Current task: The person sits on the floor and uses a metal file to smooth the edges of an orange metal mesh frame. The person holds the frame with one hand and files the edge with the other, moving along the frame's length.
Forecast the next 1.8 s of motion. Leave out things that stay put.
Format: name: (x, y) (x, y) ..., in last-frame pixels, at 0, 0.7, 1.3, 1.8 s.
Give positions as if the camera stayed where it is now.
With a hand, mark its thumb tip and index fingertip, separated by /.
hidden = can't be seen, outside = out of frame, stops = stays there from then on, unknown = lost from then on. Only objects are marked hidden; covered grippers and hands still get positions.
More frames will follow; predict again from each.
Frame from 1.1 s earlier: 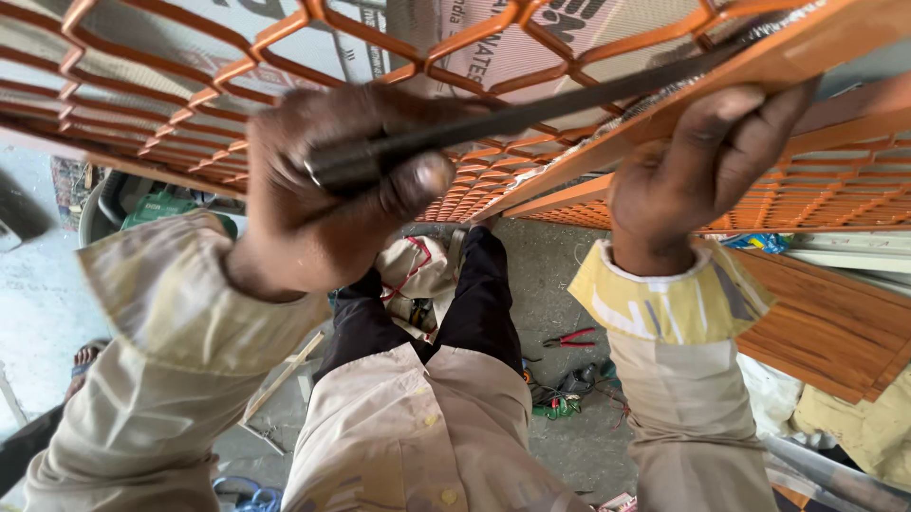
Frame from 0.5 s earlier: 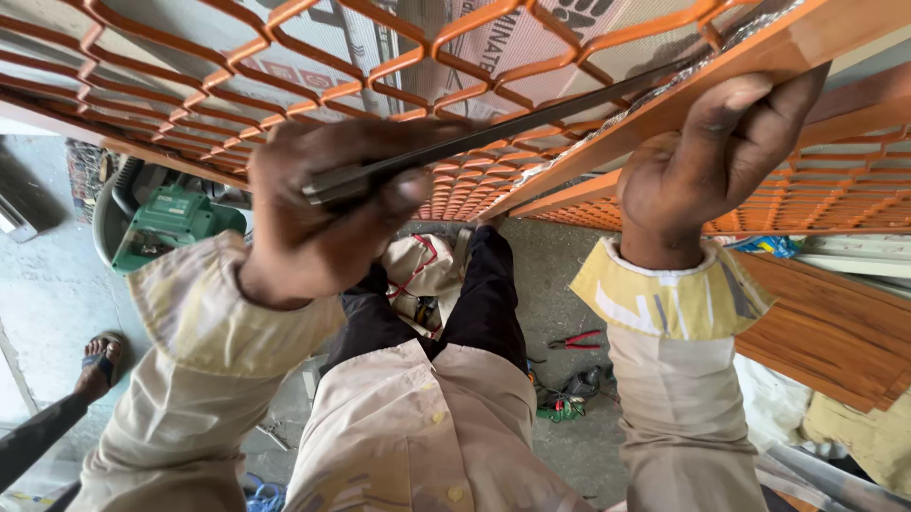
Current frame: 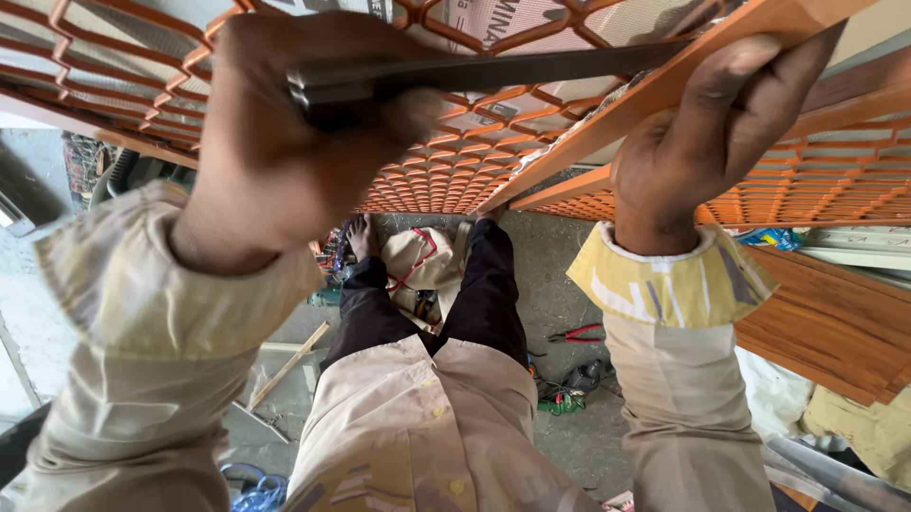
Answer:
flat metal file: (498, 71) (471, 136) (474, 124) (458, 158)
left hand: (415, 104)/(430, 103) (403, 177)/(415, 182) (422, 149)/(429, 140) (398, 172)/(415, 158)
right hand: (741, 74)/(818, 5) (767, 72)/(784, 23) (757, 76)/(746, 44) unknown

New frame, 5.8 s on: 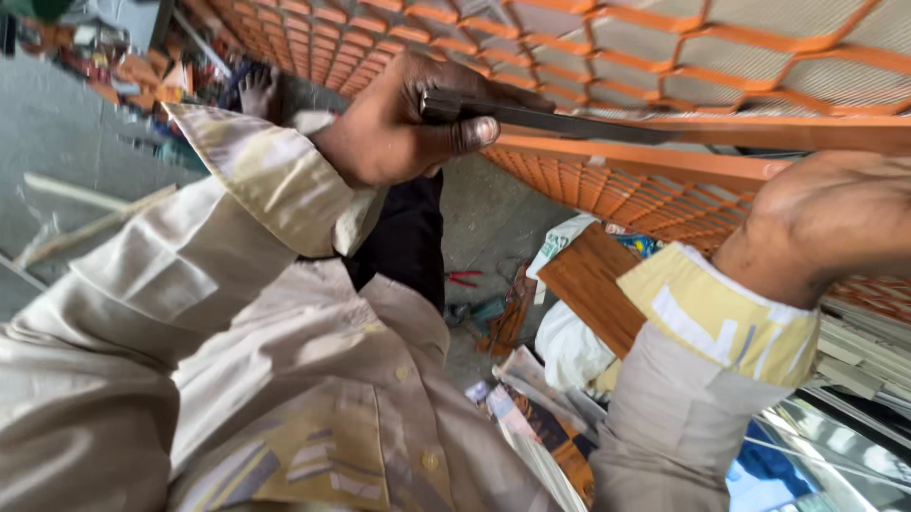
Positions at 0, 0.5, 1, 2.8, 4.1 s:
flat metal file: (548, 122) (554, 72) hidden (560, 82) hidden
left hand: (500, 127)/(516, 109) (520, 80)/(516, 52) unknown

